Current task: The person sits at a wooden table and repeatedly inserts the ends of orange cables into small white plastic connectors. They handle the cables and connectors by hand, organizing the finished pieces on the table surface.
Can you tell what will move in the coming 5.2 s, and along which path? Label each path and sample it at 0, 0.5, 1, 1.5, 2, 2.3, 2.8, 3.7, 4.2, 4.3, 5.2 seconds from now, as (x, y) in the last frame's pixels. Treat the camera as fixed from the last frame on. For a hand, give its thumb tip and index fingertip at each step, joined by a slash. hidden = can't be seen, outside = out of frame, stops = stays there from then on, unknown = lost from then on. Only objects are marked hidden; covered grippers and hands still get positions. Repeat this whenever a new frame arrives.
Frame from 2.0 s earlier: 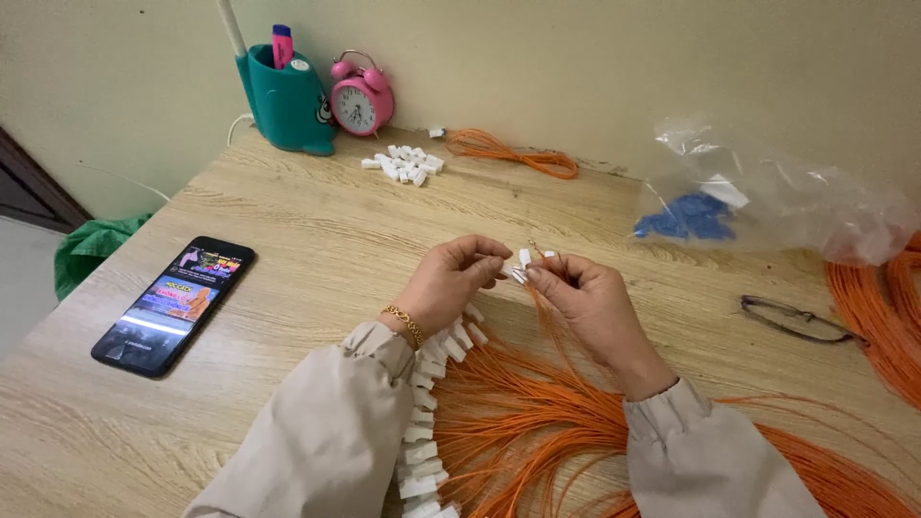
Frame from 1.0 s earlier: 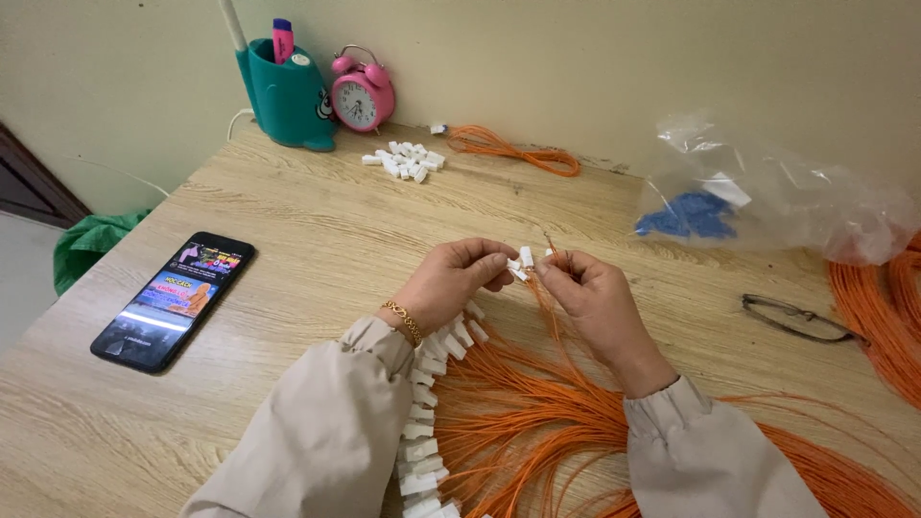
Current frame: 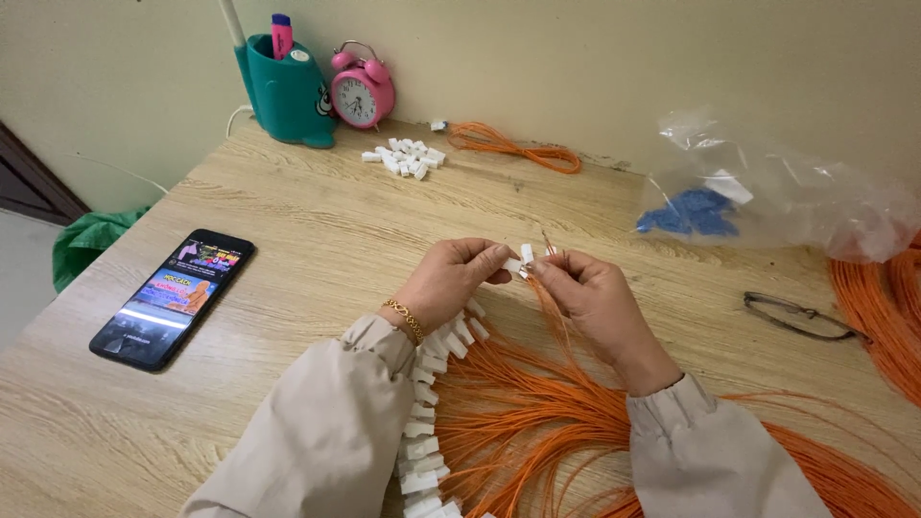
orange cable with white connector: (514, 266) (516, 270) (515, 271) (513, 268) (516, 269) (515, 270) (546, 240) hidden hidden hidden hidden
left hand: (509, 249)/(517, 260) (511, 252)/(519, 263) (509, 250)/(518, 260) (508, 251)/(517, 258) (513, 249)/(521, 260) (513, 253)/(523, 264) (499, 281)/(497, 271) (481, 314)/(483, 306) (506, 271)/(506, 247) (506, 270)/(507, 244) (508, 279)/(512, 272)
right hand: (533, 263)/(532, 267) (531, 271)/(534, 277) (529, 271)/(529, 280) (528, 269)/(530, 279) (531, 274)/(527, 281) (532, 275)/(526, 282) (566, 250)/(561, 269) (552, 251)/(538, 253) (537, 263)/(530, 256) (536, 267)/(531, 257) (651, 213)/(632, 209)

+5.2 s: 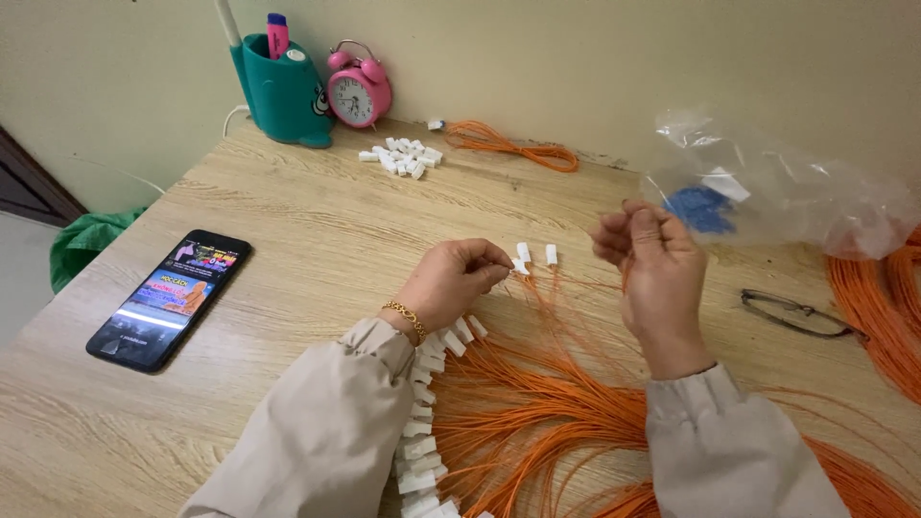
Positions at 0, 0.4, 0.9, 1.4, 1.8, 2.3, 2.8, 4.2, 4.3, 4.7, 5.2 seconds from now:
left hand: (506, 278)/(510, 271) (510, 277)/(516, 270) (510, 279)/(514, 260) (506, 260)/(508, 258) (506, 251)/(503, 259) (513, 250)/(505, 261) (506, 244)/(502, 257) (512, 255)/(507, 260) (512, 256)/(507, 262) (512, 261)/(509, 266) (500, 257)/(498, 246)
right hand: (648, 211)/(629, 207) (519, 271)/(525, 262) (525, 276)/(526, 278) (525, 276)/(530, 279) (525, 284)/(525, 282) (524, 284)/(522, 282) (525, 281)/(526, 283) (522, 288)/(519, 289) (520, 287)/(516, 288) (522, 286)/(517, 282) (541, 267)/(541, 268)

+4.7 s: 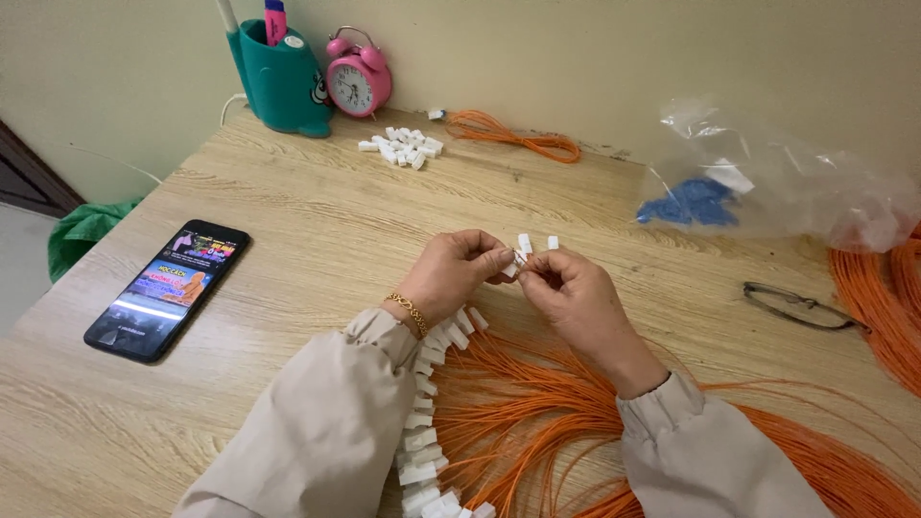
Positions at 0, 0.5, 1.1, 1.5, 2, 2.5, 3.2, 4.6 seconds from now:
orange cable with white connector: (511, 268) (526, 247) hidden hidden hidden hidden hidden hidden
orange cable with white connector: hidden hidden (502, 271) (494, 281) (478, 283) (489, 275) (507, 267) (500, 273)
left hand: (513, 252)/(510, 257) (502, 248)/(500, 237) (478, 304)/(482, 290) (474, 305)/(492, 285) (470, 302)/(496, 283) (480, 294)/(498, 254) (511, 280)/(513, 264) (500, 261)/(511, 253)
right hand: (524, 277)/(518, 273) (542, 259)/(542, 259) (564, 262)/(567, 252) (505, 323)/(506, 312) (493, 342)/(509, 336) (514, 324)/(517, 325) (526, 258)/(512, 267) (525, 280)/(522, 294)

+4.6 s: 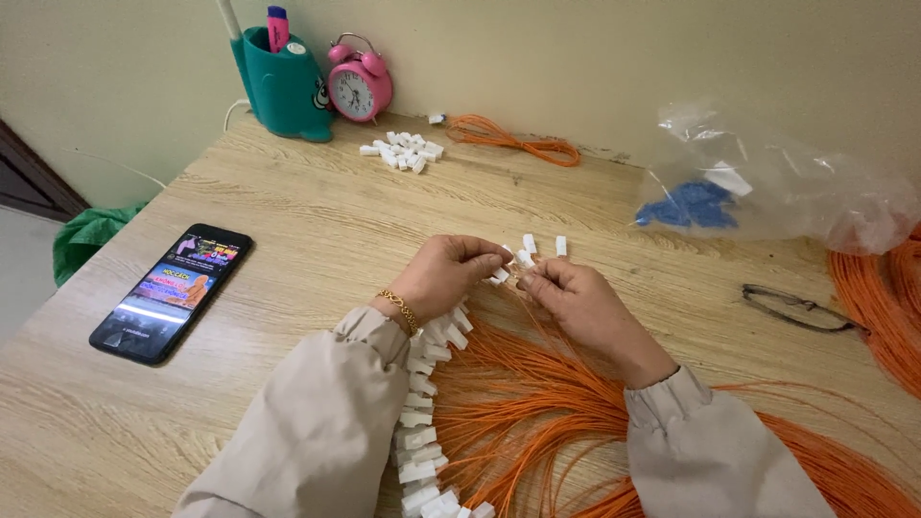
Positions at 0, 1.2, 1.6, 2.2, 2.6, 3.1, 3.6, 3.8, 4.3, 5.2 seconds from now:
left hand: (500, 262)/(510, 254) (503, 261)/(506, 255) (505, 260)/(507, 257) (507, 263)/(511, 259) (508, 266)/(514, 261) (508, 263)/(513, 258) (507, 262)/(513, 257) (507, 263)/(513, 257) (505, 270)/(509, 258) (469, 280)/(463, 271)
right hand: (524, 281)/(521, 296) (524, 282)/(523, 291) (523, 283)/(523, 292) (521, 280)/(520, 288) (520, 279)/(521, 287) (522, 280)/(521, 291) (520, 279)/(522, 283) (521, 281)/(520, 285) (517, 270)/(509, 271) (514, 311)/(526, 314)

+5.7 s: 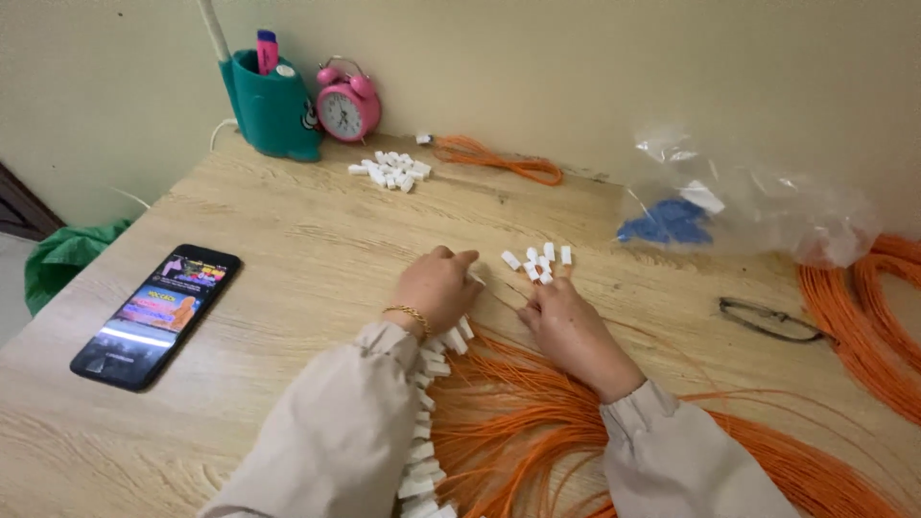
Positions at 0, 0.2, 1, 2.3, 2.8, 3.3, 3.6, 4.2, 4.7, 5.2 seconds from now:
orange cable with white connector: (478, 281) (484, 281) (502, 262) stops
left hand: (478, 287)/(479, 260) (482, 284)/(484, 272) (491, 253)/(500, 253) (496, 255)/(509, 257) stops
right hand: (522, 315)/(536, 317) (524, 305)/(541, 312) (532, 271)/(527, 267) (529, 268)/(525, 286) (526, 268)/(523, 283) (530, 281)/(527, 285) stops

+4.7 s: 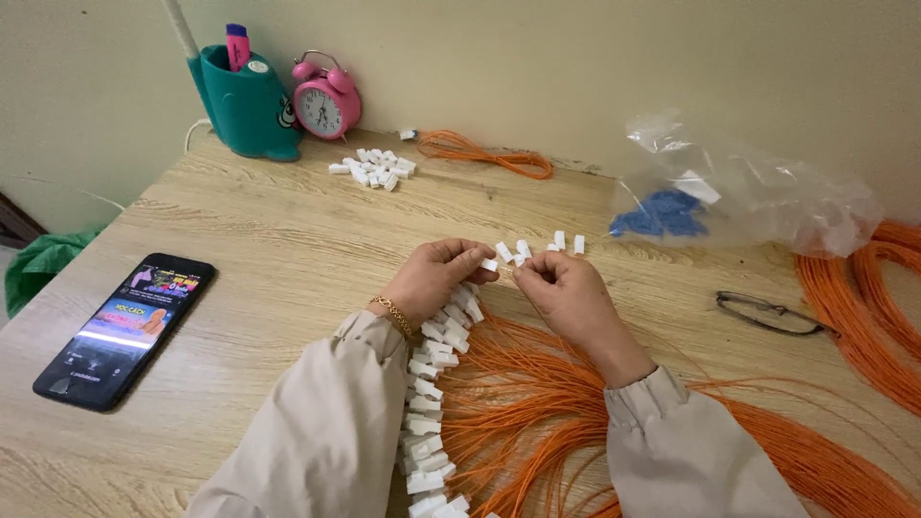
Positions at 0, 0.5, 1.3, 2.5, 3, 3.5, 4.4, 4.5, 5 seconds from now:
orange cable with white connector: (489, 265) (491, 267) (497, 273) (501, 274) (494, 277) (501, 276) (526, 262) stops
small bunch of orange cables with white connectors: hidden hidden hidden hidden hidden hidden (503, 310) (490, 290) (495, 277)
left hand: (482, 250)/(495, 253) (486, 255)/(498, 257) (493, 261)/(499, 260) (498, 265)/(502, 262) (479, 282)/(491, 249) (473, 285)/(492, 253) (495, 302)/(475, 309) (478, 305)/(457, 315) (452, 283)/(455, 229)
right hand: (520, 275)/(518, 280) (516, 275)/(513, 277) (513, 274)/(511, 280) (519, 279)/(512, 282) (523, 279)/(522, 272) (515, 303)/(511, 299) (521, 324)/(535, 332) (530, 319)/(540, 330) (524, 309)/(537, 319)

